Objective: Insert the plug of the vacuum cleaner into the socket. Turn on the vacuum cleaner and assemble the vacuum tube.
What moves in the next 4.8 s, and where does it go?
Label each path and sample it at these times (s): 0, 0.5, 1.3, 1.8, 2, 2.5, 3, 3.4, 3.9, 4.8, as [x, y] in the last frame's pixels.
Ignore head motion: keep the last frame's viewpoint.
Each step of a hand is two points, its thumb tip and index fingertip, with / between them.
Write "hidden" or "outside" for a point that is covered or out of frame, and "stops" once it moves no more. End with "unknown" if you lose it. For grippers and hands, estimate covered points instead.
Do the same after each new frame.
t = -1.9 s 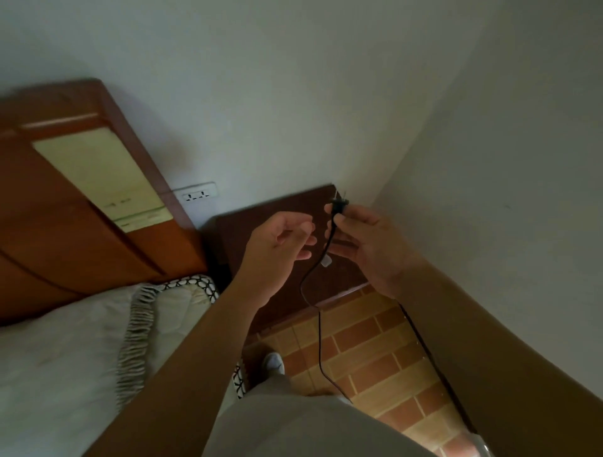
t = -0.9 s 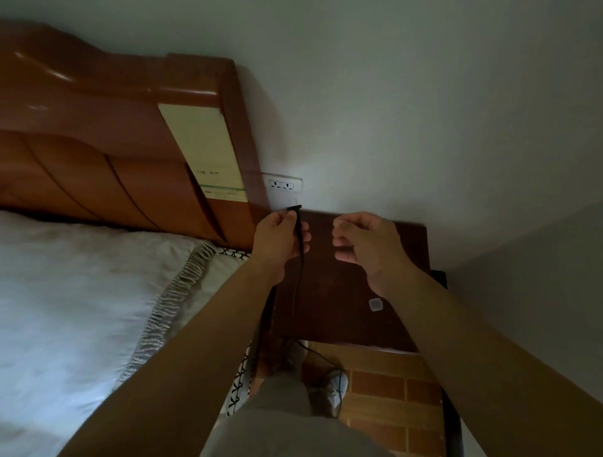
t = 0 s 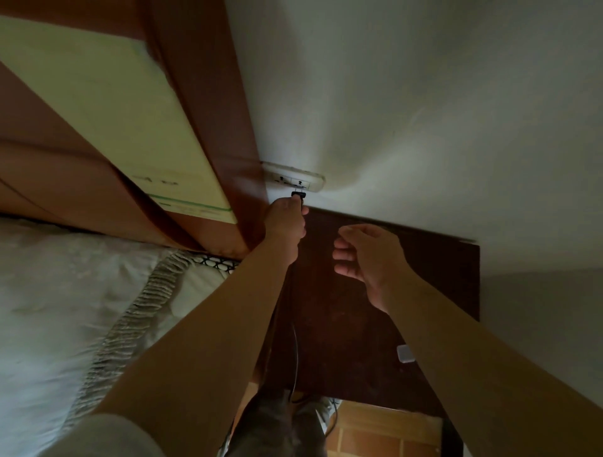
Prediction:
left hand: [295, 197]/[304, 208] [293, 198]/[304, 204] [297, 196]/[304, 203] [298, 195]/[305, 199] [295, 194]/[305, 201] [297, 188]/[306, 194] [311, 211]/[306, 223] [332, 301]/[321, 258] outside outside
right hand: [344, 231]/[337, 233] [338, 227]/[333, 231] [335, 231]/[329, 235] [334, 225]/[329, 228] [335, 221]/[329, 224] [336, 224]/[331, 227] [353, 228]/[347, 230] [415, 307]/[407, 305] outside outside

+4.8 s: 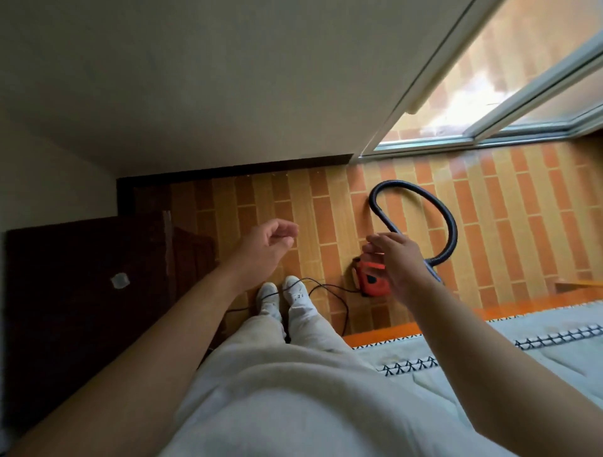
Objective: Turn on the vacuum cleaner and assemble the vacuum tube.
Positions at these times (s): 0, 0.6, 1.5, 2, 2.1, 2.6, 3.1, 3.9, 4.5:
left hand: [291, 239]/[300, 230] [328, 246]/[337, 242] [408, 256]/[412, 252] [429, 249]/[435, 247] [437, 250]/[442, 246] [469, 185]/[471, 186] [495, 156]/[498, 161] [455, 232]/[455, 237] [408, 274]/[409, 277]
right hand: [373, 238]/[365, 240] [412, 268]/[406, 267] [468, 300]/[460, 297] [475, 303]/[467, 300] [480, 301]/[472, 298] [497, 274]/[492, 272] [531, 263]/[523, 262] [461, 293]/[455, 292] [410, 304]/[410, 301]

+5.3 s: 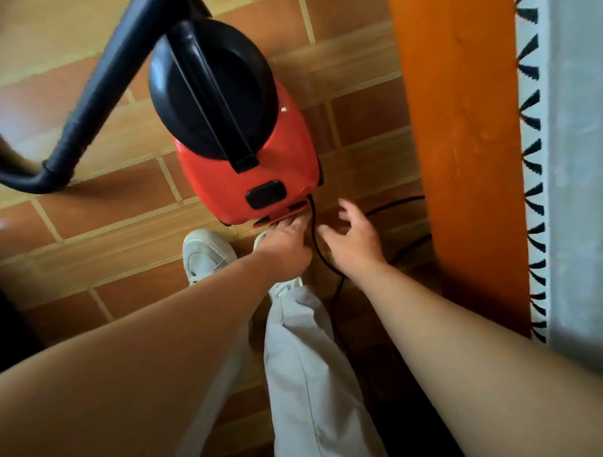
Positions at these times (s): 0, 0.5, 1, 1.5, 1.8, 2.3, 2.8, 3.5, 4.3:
black vacuum tube with hose: [122, 57] [122, 57] [122, 57] [122, 57] [122, 57] [122, 57] [122, 57] [91, 20] hidden
left hand: [304, 248]/[308, 211] [296, 241]/[294, 213] [295, 241]/[306, 209] [296, 249]/[300, 211] [299, 251]/[298, 214] [126, 156]/[120, 84] [142, 112]/[134, 33] [83, 21]/outside unknown
right hand: [321, 225]/[339, 200] [297, 193]/[316, 167] [339, 240]/[344, 227] [325, 249]/[331, 231] [324, 222]/[327, 210] [181, 49]/[193, 49] [166, 55]/[195, 47] outside unknown

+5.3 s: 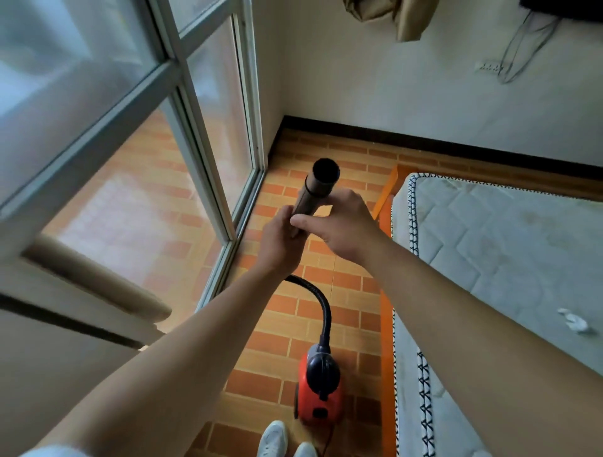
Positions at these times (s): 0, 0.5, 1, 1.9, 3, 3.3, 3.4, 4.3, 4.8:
black vacuum tube with hose: [303, 209] [266, 163] [177, 138] [212, 317] [248, 369] [257, 372] [257, 376] [274, 388] [275, 387]
left hand: [305, 227]/[303, 218] [292, 185]/[286, 173] [213, 151]/[220, 155] [231, 308]/[236, 310] [263, 361]/[261, 365] [266, 364]/[265, 368] [271, 367]/[268, 370] [277, 383]/[277, 386] [277, 382]/[277, 385]
right hand: [295, 217]/[297, 201] [306, 220]/[308, 173] [281, 216]/[285, 203] [295, 302]/[297, 294] [297, 358]/[296, 343] [322, 358]/[331, 344] [326, 381]/[336, 363] [319, 410]/[338, 385] [319, 410]/[338, 385]

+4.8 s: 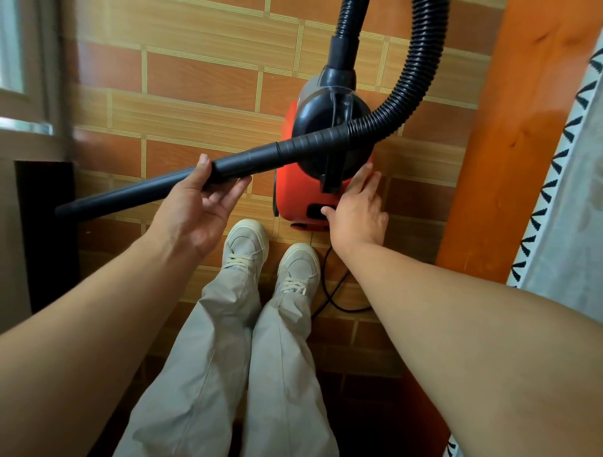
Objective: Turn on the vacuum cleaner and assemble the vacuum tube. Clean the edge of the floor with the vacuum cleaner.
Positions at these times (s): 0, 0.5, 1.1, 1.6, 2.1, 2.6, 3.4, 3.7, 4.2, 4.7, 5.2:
black vacuum tube with hose: [215, 171] [214, 170] [164, 161] [57, 166] [42, 192] [54, 246] [88, 244] [104, 224] [105, 222] [91, 223] [87, 192]
left hand: [213, 160]/[219, 166] [216, 158]/[220, 165] [173, 142]/[185, 151] [71, 131]/[104, 143] [30, 192]/[74, 189] [52, 236]/[87, 232] [98, 237]/[109, 228] [121, 217]/[122, 210] [119, 220]/[115, 222] [103, 218]/[101, 219] [105, 189]/[103, 188]
right hand: [325, 208]/[372, 162] [324, 208]/[374, 162] [343, 182]/[363, 130] [128, 146]/[126, 99] [68, 166]/[112, 129] [71, 220]/[92, 189] [104, 229]/[116, 217] [119, 209]/[130, 197] [133, 206]/[136, 197] [124, 207]/[127, 199] [126, 188]/[132, 177]

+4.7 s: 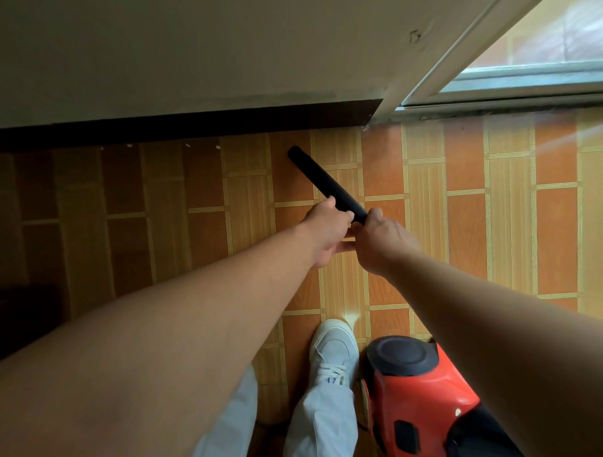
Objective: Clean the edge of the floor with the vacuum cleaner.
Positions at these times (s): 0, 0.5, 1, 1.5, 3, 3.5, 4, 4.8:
black vacuum tube with hose: [334, 191] [370, 188] [403, 185] [405, 182] [374, 181] [361, 178] [342, 180] [343, 186]
left hand: [352, 216]/[336, 196] [386, 219]/[371, 196] [414, 218]/[399, 191] [414, 221]/[401, 189] [387, 217]/[375, 186] [372, 210]/[362, 182] [360, 205]/[344, 177] [354, 218]/[344, 180]
right hand: [361, 227]/[369, 228] [384, 230]/[397, 236] [413, 229]/[427, 234] [410, 229]/[426, 230] [386, 232]/[398, 231] [373, 216]/[386, 227] [356, 223]/[369, 229] [348, 232]/[363, 232]

